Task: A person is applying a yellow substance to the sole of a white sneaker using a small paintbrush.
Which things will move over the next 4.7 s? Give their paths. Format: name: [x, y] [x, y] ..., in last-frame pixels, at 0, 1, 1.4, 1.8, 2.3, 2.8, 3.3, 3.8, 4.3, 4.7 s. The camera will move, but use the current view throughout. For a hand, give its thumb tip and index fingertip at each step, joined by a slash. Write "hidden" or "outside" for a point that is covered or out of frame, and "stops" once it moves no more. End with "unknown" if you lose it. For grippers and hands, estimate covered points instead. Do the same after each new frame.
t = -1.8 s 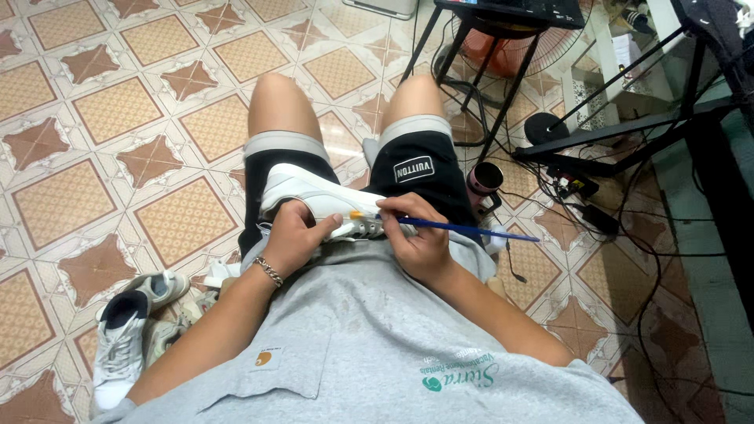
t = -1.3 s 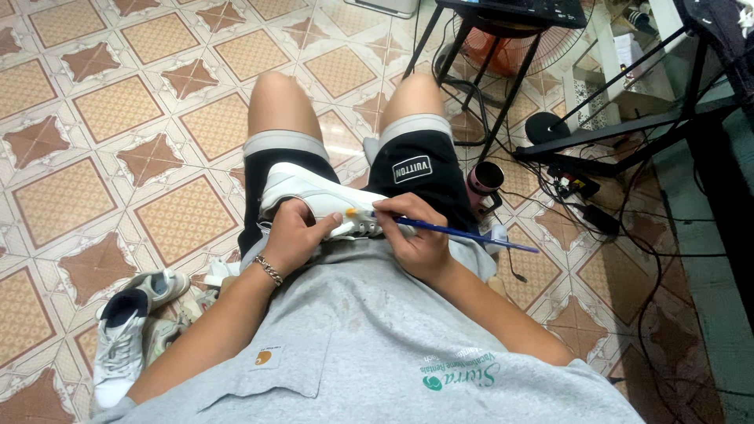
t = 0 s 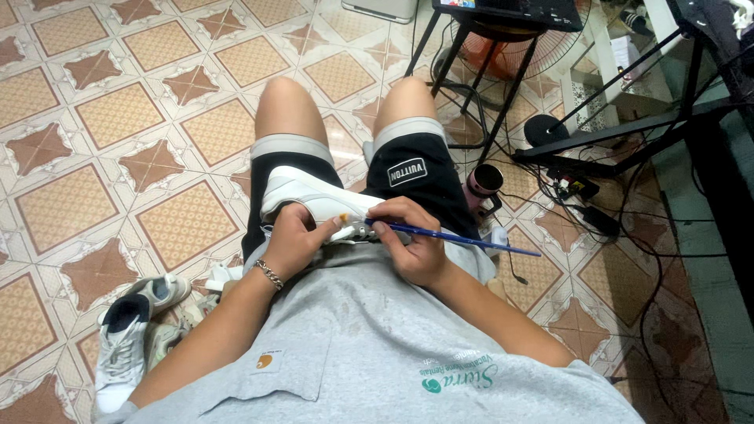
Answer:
blue-handled paintbrush: [439, 236] [433, 235] [431, 237] [426, 246] [437, 238] [439, 238] [440, 242] [434, 246] [442, 243] [446, 240]
left hand: [341, 219]/[338, 227] [318, 220]/[327, 232] [326, 216]/[325, 239] [332, 212]/[328, 238] [333, 215]/[328, 240] [333, 215]/[329, 240] [337, 219]/[332, 239] [333, 213]/[329, 238] stops
right hand: [377, 219]/[373, 209] [370, 226]/[376, 225] [370, 225]/[374, 224] [370, 231]/[374, 222] [375, 228]/[386, 219] [374, 225]/[382, 214] [378, 225]/[381, 219] [373, 228]/[374, 217] [379, 225]/[378, 211] [382, 222]/[380, 208]

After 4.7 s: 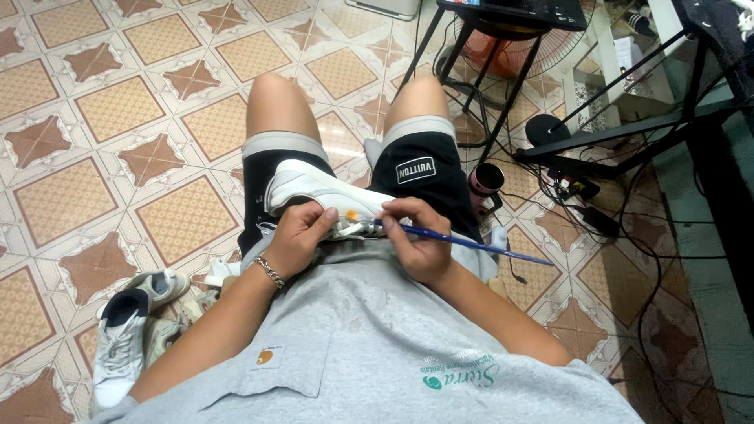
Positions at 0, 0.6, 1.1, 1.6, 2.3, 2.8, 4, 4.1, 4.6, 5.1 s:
left hand: [330, 209]/[331, 231] [328, 207]/[334, 226] [327, 204]/[330, 226] [325, 200]/[325, 225] [324, 200]/[322, 225] [326, 201]/[324, 226] [341, 204]/[339, 215] stops
right hand: [384, 220]/[383, 205] [375, 225]/[374, 209] [386, 218]/[382, 206] [385, 216]/[383, 207] [388, 214]/[385, 204] [386, 212]/[381, 204] [392, 206]/[389, 198] stops

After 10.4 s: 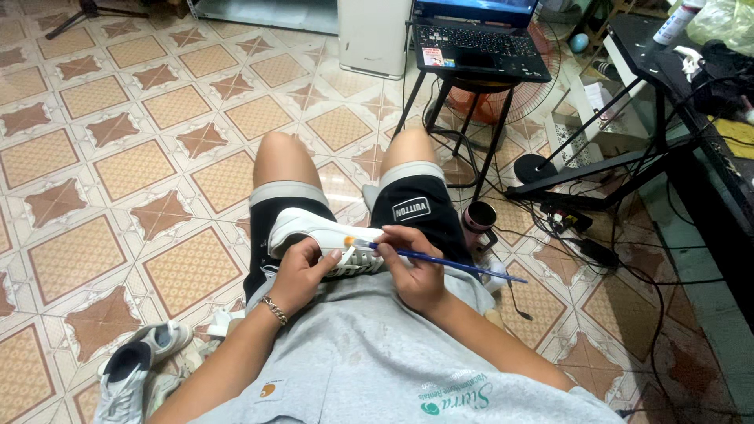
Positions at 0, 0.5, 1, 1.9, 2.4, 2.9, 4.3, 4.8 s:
right hand: [384, 244]/[384, 228] [379, 248]/[376, 239] [380, 246]/[379, 241] [375, 252]/[375, 244] [386, 246]/[385, 238] [388, 242]/[387, 235] [381, 249]/[380, 241] [389, 247]/[386, 242]

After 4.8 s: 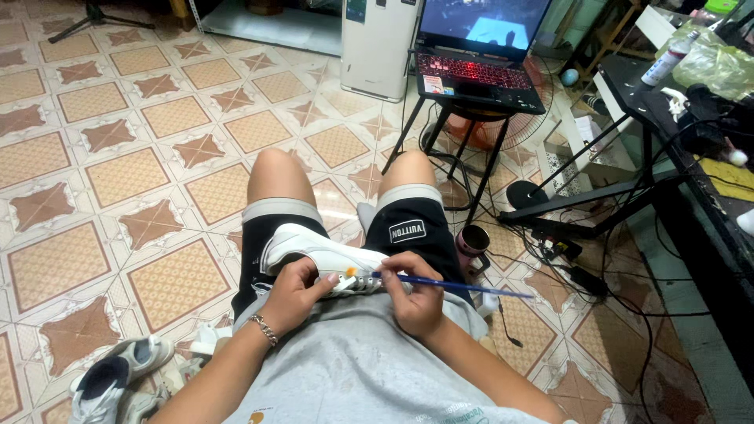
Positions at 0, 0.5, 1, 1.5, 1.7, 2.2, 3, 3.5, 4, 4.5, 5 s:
blue-handled paintbrush: [439, 284] [430, 289] [424, 284] [431, 278] [431, 282] [426, 280] [432, 279] [433, 280] [430, 287] [427, 288] [432, 278]
left hand: [338, 275]/[336, 277] [339, 275]/[336, 275] [337, 279]/[337, 278] [335, 279]/[334, 283] [336, 279]/[322, 289] [335, 279]/[321, 289] [334, 277]/[318, 287] [332, 277]/[312, 289] [342, 271]/[340, 274] stops
right hand: [385, 268]/[382, 264] [378, 270]/[380, 266] [371, 275]/[370, 269] [379, 269]/[378, 263] [383, 268]/[383, 264] [376, 271]/[375, 266] [380, 267]/[377, 263] [384, 266]/[380, 262] [379, 270]/[379, 262] [372, 272]/[373, 263] [379, 266]/[378, 259]

